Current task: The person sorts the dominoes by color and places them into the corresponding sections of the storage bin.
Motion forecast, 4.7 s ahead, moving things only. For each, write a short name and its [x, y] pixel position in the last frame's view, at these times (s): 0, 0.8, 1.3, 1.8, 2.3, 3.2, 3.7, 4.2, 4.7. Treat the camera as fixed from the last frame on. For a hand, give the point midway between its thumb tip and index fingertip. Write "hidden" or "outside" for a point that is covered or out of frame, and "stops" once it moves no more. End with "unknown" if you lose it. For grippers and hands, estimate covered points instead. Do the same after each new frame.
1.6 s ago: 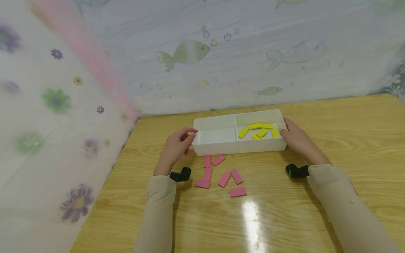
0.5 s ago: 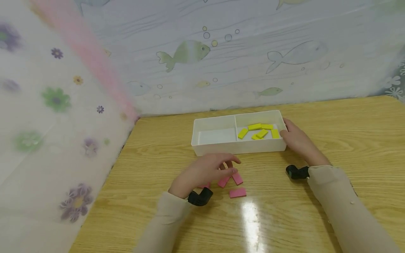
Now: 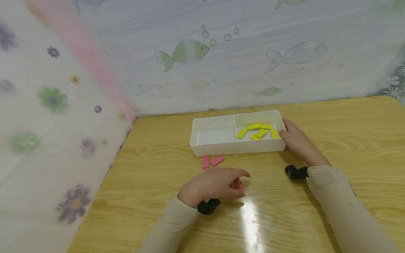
pink domino: [240, 193] [239, 193] [235, 183] [233, 172] [217, 152] [220, 139] [220, 141] [223, 136] [224, 137]
left hand: [245, 185] [232, 194] [231, 185] [227, 175] [212, 157] [215, 142] [215, 143] [220, 137] [221, 135]

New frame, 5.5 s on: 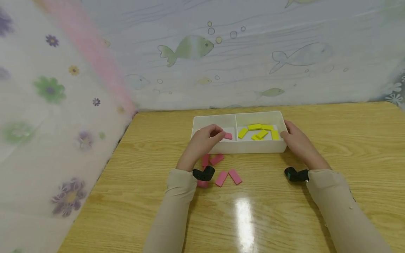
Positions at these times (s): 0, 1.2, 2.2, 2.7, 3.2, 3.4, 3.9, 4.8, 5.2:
left hand: [223, 135] [223, 130] [223, 136] [227, 153] [232, 164] [233, 166] [233, 171] [233, 176] [235, 172]

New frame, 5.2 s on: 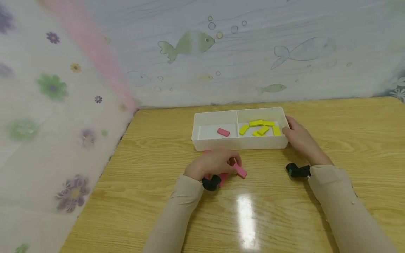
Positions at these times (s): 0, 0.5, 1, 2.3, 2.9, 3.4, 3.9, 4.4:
pink domino: [240, 170] [239, 167] [237, 164] [227, 156] [224, 144] [222, 138] [218, 127] [216, 122]
left hand: [236, 168] [237, 162] [233, 157] [225, 150] [222, 141] [218, 135] [215, 128] [212, 125]

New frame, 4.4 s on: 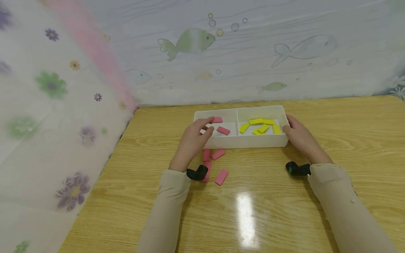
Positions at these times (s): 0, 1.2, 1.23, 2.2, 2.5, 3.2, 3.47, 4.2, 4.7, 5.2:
pink domino: [216, 120] hidden hidden [219, 133] stops
left hand: [213, 124] [216, 139] [216, 140] [221, 138] [221, 136] [211, 127] [212, 132] [219, 152] [224, 169] [227, 178]

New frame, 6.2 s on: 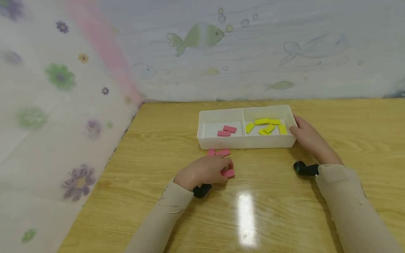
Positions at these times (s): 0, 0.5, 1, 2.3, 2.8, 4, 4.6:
pink domino: [228, 174] [231, 170] [232, 162] [229, 161] [228, 156] [222, 140] [217, 132]
left hand: [226, 176] [230, 173] [233, 164] [228, 161] [229, 159] [220, 140] [212, 133]

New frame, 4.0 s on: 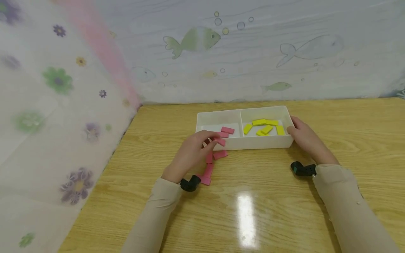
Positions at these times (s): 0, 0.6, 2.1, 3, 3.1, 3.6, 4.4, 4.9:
pink domino: [220, 141] [214, 133] [207, 132] [209, 135] [209, 135] [211, 132] [210, 136] [210, 136]
left hand: [218, 142] [209, 135] [207, 135] [208, 136] [208, 136] [209, 136] [203, 130] [201, 130]

